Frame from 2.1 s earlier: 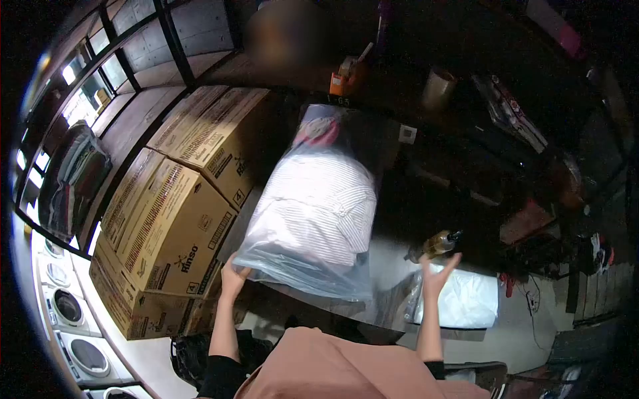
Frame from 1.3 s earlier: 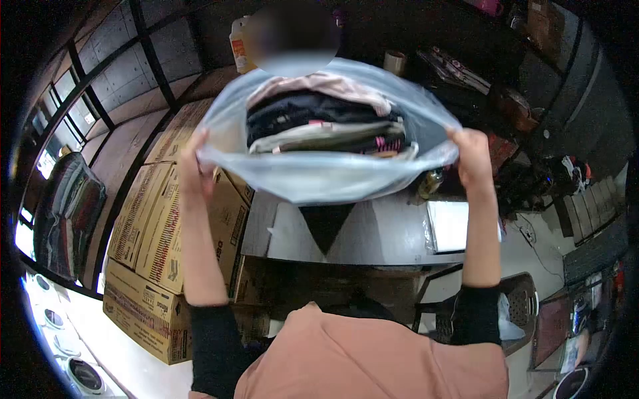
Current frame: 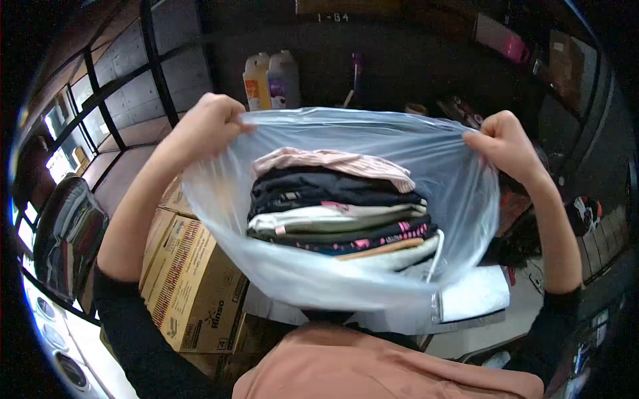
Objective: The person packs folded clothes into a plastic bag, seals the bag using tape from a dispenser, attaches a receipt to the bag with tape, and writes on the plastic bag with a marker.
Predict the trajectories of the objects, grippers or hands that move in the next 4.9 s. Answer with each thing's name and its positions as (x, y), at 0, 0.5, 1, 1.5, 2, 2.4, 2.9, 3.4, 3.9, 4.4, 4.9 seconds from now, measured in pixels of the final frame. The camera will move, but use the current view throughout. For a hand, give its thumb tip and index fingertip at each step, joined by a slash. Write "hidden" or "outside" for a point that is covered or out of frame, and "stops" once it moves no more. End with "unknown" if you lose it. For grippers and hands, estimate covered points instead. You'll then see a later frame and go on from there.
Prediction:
clear plastic bag of folded clothes: (339, 211) (324, 189) (269, 218) (266, 201) (269, 217) (272, 213) (284, 222) (272, 208) (324, 276) (323, 277) (326, 267)
orange tape dispenser: (336, 126) (336, 126) (336, 126) (333, 125) (364, 129) (389, 237) (401, 277) (407, 283) stops
left hand: (241, 127)/(239, 127) (246, 207)/(207, 205) (150, 262)/(142, 249) (193, 278)/(173, 282) (184, 311)/(165, 294) (143, 277)/(144, 273) (145, 284)/(141, 257) (196, 213)/(213, 221) (229, 178)/(249, 184) (316, 234)/(324, 208) (332, 224)/(321, 213)
right hand: (471, 138)/(486, 155) (441, 122)/(458, 134) (379, 70)/(384, 90) (317, 136)/(329, 133) (360, 141)/(369, 136) (390, 251)/(402, 241) (398, 300)/(414, 285) (366, 231)/(357, 223) (381, 322)/(380, 304) (331, 364)/(339, 330) (259, 323)/(275, 258)

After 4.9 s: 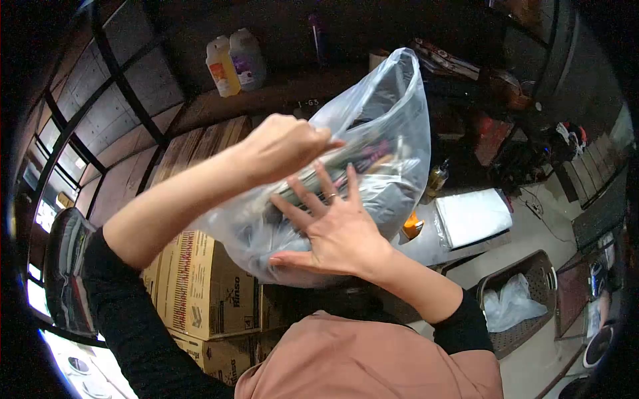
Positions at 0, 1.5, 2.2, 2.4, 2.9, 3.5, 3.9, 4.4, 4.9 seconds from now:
clear plastic bag of folded clothes: (329, 190) (337, 197) (317, 213) (314, 218) (318, 209) (326, 199) (327, 194) (341, 175) (328, 177)
left hand: (325, 149)/(313, 143) (404, 247)/(390, 194) (197, 291)/(194, 282) (207, 286)/(168, 263) (204, 281)/(172, 254) (210, 291)/(220, 282) (225, 300)/(226, 285) (287, 140)/(312, 127) (342, 261)/(336, 168)
right hand: (278, 262)/(280, 194) (481, 109)/(462, 73) (368, 214)/(321, 180) unknown

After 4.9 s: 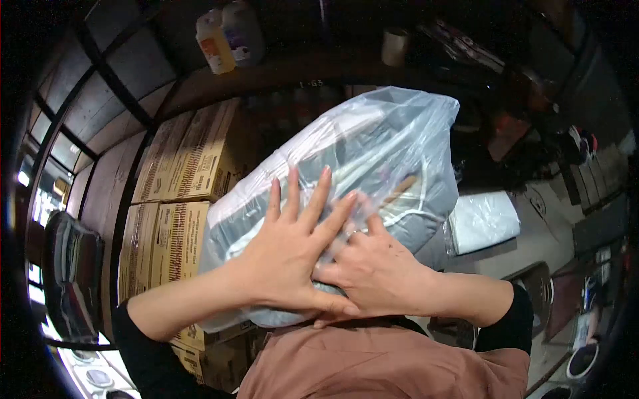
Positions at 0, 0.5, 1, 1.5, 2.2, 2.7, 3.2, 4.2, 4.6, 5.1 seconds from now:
clear plastic bag of folded clothes: (334, 204) (339, 213) (339, 211) (365, 195) (366, 201) (364, 201) (341, 205) (333, 218) (318, 202) (323, 206)
left hand: (347, 312)/(346, 197) (373, 310)/(379, 230) (364, 302)/(375, 231) (348, 303)/(366, 235) (344, 301)/(370, 234) (348, 295)/(375, 232) (345, 289)/(380, 236) (424, 296)/(398, 238) (402, 269)/(379, 207) (179, 247)/(182, 215)
right hand: (327, 311)/(315, 265) (454, 147)/(441, 117) (442, 119)/(430, 100) (425, 216)/(428, 222) (435, 231)/(431, 242) (425, 241)/(422, 249) (412, 169)/(410, 203) (397, 203)/(424, 231) (395, 201)/(434, 229) (463, 136)/(436, 113)

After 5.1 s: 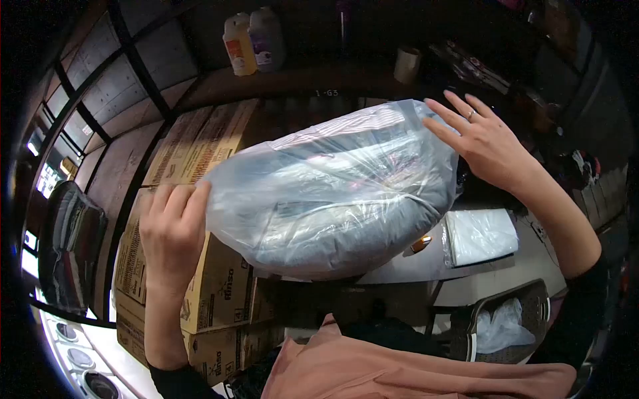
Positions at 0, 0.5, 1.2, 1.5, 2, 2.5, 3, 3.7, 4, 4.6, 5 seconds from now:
orange tape dispenser: (419, 243) (419, 243) (412, 218) (413, 220) hidden hidden hidden hidden hidden (415, 221) (413, 219)
left hand: (195, 208)/(205, 176) (205, 267)/(198, 249) (417, 232)/(423, 243) (425, 253)/(422, 253) (348, 127)/(340, 113) (321, 271)/(324, 249) (314, 233)/(291, 208) (188, 215)/(178, 201) (202, 253)/(188, 233) (409, 247)/(425, 255) (429, 243)/(425, 253)
right hand: (460, 136)/(436, 114) (459, 171)/(454, 156) (443, 268)/(440, 265) (441, 285)/(443, 295) (421, 222)/(406, 266) (372, 230)/(361, 268) (348, 246)/(344, 280) (332, 270)/(336, 243) (363, 250)/(366, 224) (419, 229)/(415, 231) (443, 280)/(439, 285)

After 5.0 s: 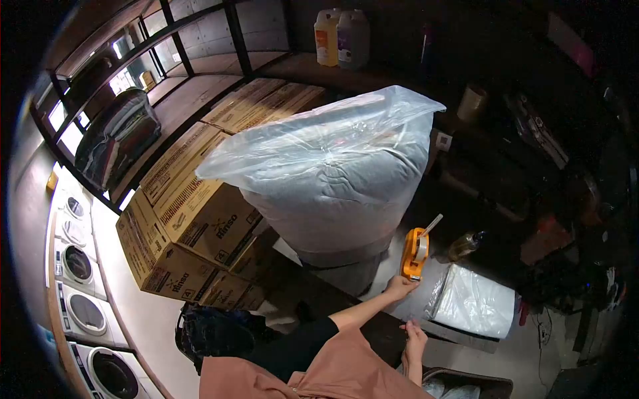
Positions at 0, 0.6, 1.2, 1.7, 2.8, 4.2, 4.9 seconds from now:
clear plastic bag of folded clothes: (332, 175) (332, 175) (323, 162) (329, 169) (332, 166) (339, 175) (327, 175)
left hand: (419, 283)/(410, 291) (263, 102)/(280, 102) (249, 213)/(254, 181) (237, 184)/(245, 164) (257, 208)/(261, 174) (211, 178)/(231, 158) (401, 200)/(390, 136)
right hand: (409, 323)/(403, 327) (331, 193)/(315, 237) (278, 166)/(273, 200) (277, 162)/(273, 197) (286, 175)/(282, 206) (423, 131)/(419, 120) (444, 208)/(449, 201)

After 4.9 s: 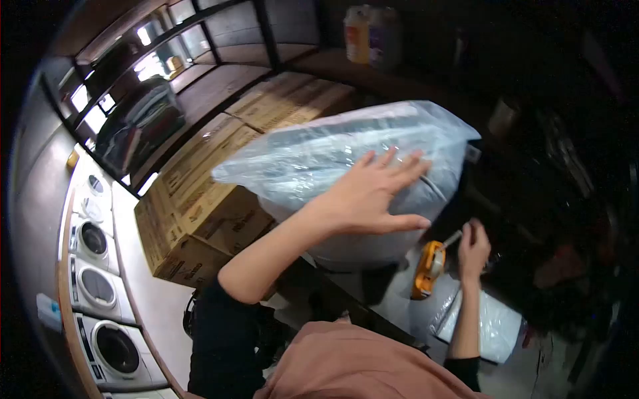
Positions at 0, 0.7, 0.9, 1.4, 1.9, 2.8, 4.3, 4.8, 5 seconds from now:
clear plastic bag of folded clothes: (349, 180) (355, 175) (355, 175) (355, 175) (365, 180) (370, 198) (377, 173) (378, 169) (374, 166)
left hand: (419, 227)/(415, 156) (420, 280)/(422, 303) (432, 291)/(426, 303) (419, 265)/(426, 261) (380, 143)/(370, 103) (292, 198)/(294, 165) (350, 261)/(366, 256) (368, 266)/(378, 256) (365, 253)/(373, 248)
right hand: (464, 230)/(470, 223) (433, 287)/(426, 291) (416, 328)/(413, 331) (415, 303)/(403, 316) (381, 170)/(383, 205) (439, 194)/(440, 161) (391, 293)/(383, 271) (398, 263)/(395, 245) (397, 249)/(393, 232)

